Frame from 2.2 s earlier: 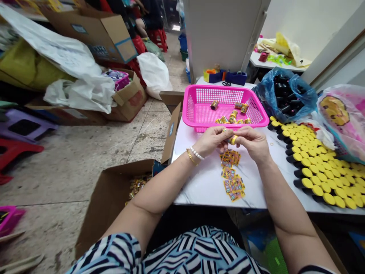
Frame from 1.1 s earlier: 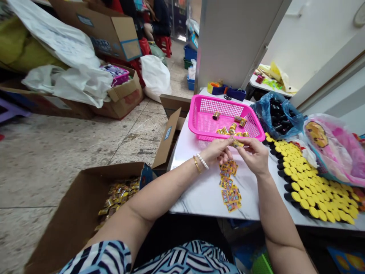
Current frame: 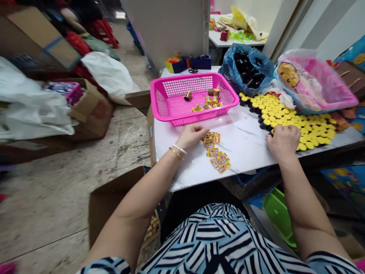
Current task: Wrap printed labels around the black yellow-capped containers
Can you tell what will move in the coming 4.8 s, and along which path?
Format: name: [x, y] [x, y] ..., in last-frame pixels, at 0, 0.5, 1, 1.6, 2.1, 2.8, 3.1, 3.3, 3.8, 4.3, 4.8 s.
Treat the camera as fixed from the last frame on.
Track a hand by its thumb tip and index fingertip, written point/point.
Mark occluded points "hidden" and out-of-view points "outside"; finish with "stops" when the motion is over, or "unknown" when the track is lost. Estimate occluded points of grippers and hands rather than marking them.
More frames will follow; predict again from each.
black yellow-capped container: [272, 132] [270, 133] [250, 139] [247, 139] [247, 139] [247, 139] [246, 137] [224, 145] [211, 155] [209, 157] [211, 121]
yellow printed label: hidden hidden [206, 152] [199, 156] [199, 156] [198, 156] [195, 156] [200, 155] [201, 156] [200, 156] [201, 117]
left hand: [209, 127]/[208, 132] [212, 139]/[212, 139] [205, 149]/[204, 142] [198, 155]/[195, 140] [194, 158]/[194, 159] [201, 161]/[200, 162] [192, 156]/[191, 161] [196, 155]/[195, 157] [200, 152]/[198, 156] [198, 155]/[200, 164] [187, 116]/[192, 118]
right hand: [270, 134]/[274, 131] [268, 134]/[269, 130] [247, 144]/[248, 137] [218, 162]/[216, 155] [205, 154]/[206, 158] [205, 159]/[203, 154] [242, 138]/[242, 133] [227, 148]/[227, 137] [215, 158]/[214, 149] [211, 163]/[212, 155] [215, 129]/[218, 116]

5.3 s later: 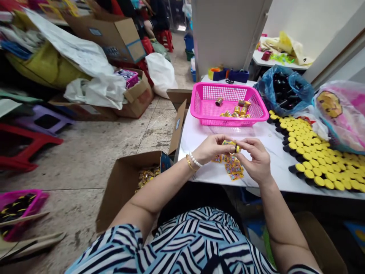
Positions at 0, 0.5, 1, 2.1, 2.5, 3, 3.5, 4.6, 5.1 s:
black yellow-capped container: [234, 148] [232, 150] [232, 149] [241, 144] [234, 121] [233, 128] [237, 132] stops
yellow printed label: [230, 145] [229, 147] [229, 146] [239, 144] [233, 122] [232, 129] [237, 132] stops
left hand: [238, 147]/[236, 143] [235, 149]/[234, 145] [235, 145]/[231, 145] [241, 139]/[239, 140] [239, 126]/[238, 119] [240, 132]/[239, 127] [237, 126]/[238, 134] [237, 125]/[236, 138] [238, 125]/[236, 138]
right hand: [237, 152]/[236, 140] [235, 155]/[236, 149] [234, 157]/[236, 147] [242, 151]/[247, 140] [240, 130]/[244, 120] [238, 133]/[241, 130] [241, 136]/[242, 131] [239, 137]/[241, 132] [238, 138]/[239, 133]

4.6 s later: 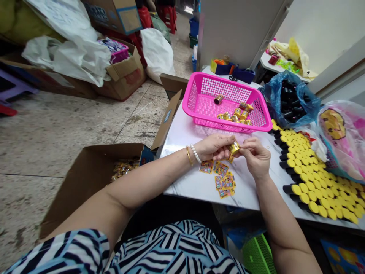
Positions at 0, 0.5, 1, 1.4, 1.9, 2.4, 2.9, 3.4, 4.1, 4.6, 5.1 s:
black yellow-capped container: [234, 148] [236, 147] [237, 146] [239, 132] hidden hidden hidden hidden hidden hidden hidden
yellow printed label: [234, 147] [236, 145] [237, 145] [239, 132] hidden hidden hidden hidden hidden hidden hidden
black yellow-capped container: hidden hidden hidden hidden [295, 189] [281, 174] [267, 177] [270, 177] stops
yellow printed label: hidden hidden hidden hidden hidden [209, 166] [205, 162] [209, 166] [215, 210] [211, 239] [200, 240]
left hand: [239, 136]/[234, 150] [239, 137]/[235, 150] [239, 136]/[236, 149] [237, 133]/[234, 143] [240, 139]/[232, 141] [209, 162]/[208, 156] [203, 157]/[203, 156] [205, 166]/[202, 168] [209, 214]/[211, 209] [198, 247]/[201, 235] [194, 235]/[192, 223]
right hand: [238, 151]/[241, 145] [237, 151]/[239, 146] [236, 150]/[238, 138] [238, 134]/[240, 127] [304, 184]/[305, 180] [279, 182]/[285, 173] [268, 187]/[272, 179] [215, 210]/[208, 211] [223, 216]/[218, 203] [224, 228]/[219, 226] [209, 240]/[207, 239]

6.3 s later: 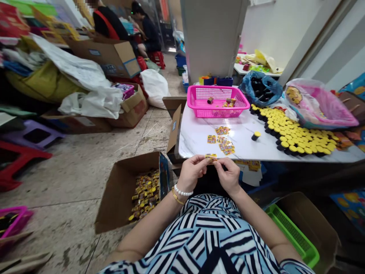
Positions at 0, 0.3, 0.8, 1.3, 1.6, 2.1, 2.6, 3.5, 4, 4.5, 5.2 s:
black yellow-capped container: [256, 136] [256, 136] [237, 138] [229, 144] [229, 144] [245, 153] [245, 151] [243, 151] [236, 156] [234, 148] [228, 126]
yellow printed label: [211, 158] [209, 155] [218, 142] [219, 142] [221, 143] [240, 150] [245, 149] [244, 149] [236, 157] [233, 146] [227, 123]
left hand: [210, 159]/[209, 160] [207, 153]/[207, 157] [217, 141]/[215, 142] [219, 139]/[217, 141] [219, 140]/[218, 144] [234, 144]/[231, 142] [257, 154]/[250, 149] [252, 152]/[246, 149] [244, 146]/[242, 151] [235, 136]/[233, 147] [230, 112]/[227, 124]
right hand: [216, 164]/[214, 166] [234, 144]/[238, 135] [239, 140]/[240, 131] [232, 147]/[232, 136] [231, 148]/[230, 139] [245, 159]/[249, 148] [251, 163]/[258, 148] [248, 158]/[250, 148] [243, 160]/[242, 152] [236, 149]/[237, 144] [230, 128]/[230, 124]

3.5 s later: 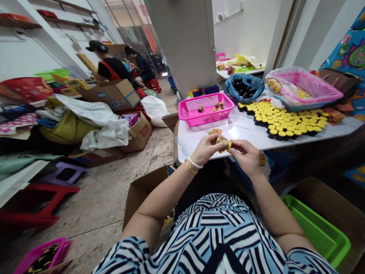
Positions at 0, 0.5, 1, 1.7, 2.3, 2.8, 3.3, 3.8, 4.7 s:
black yellow-capped container: [226, 145] [222, 150] [219, 143] [211, 125] [209, 126] [210, 128] [206, 124] [207, 104] hidden
yellow printed label: [223, 142] [221, 151] [218, 142] [211, 124] [209, 124] [209, 127] [206, 123] [207, 104] hidden
left hand: [228, 143]/[227, 143] [223, 140]/[227, 145] [216, 133]/[219, 143] [211, 115]/[212, 125] [211, 119]/[211, 126] [211, 120]/[210, 128] [206, 116]/[209, 127] [203, 115]/[204, 119] [204, 139]/[203, 140]
right hand: [229, 149]/[230, 141] [227, 153]/[226, 145] [222, 145]/[222, 140] [215, 128]/[214, 125] [214, 127]/[212, 124] [212, 129]/[211, 126] [209, 124]/[207, 121] [242, 113]/[243, 113] [239, 131]/[240, 127]

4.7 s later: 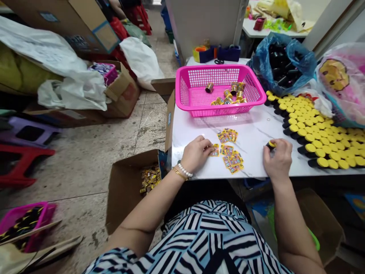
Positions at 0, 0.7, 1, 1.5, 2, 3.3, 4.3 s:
black yellow-capped container: [271, 145] [273, 147] [273, 147] [273, 147] [273, 147] [247, 148] [233, 151]
yellow printed label: [214, 150] [229, 149] [232, 149] [230, 149] [224, 146] [235, 146] [230, 151]
left hand: [214, 147]/[212, 148] [223, 148]/[225, 146] [223, 147]/[223, 145] [229, 152]/[227, 150] [222, 147]/[220, 145] [234, 143]/[230, 146] [239, 161]/[240, 147]
right hand: [268, 147]/[272, 141] [229, 153]/[229, 152] [241, 144]/[236, 152] [232, 150]/[230, 154] [237, 150]/[239, 143] [248, 154]/[251, 142] [241, 163]/[244, 150]

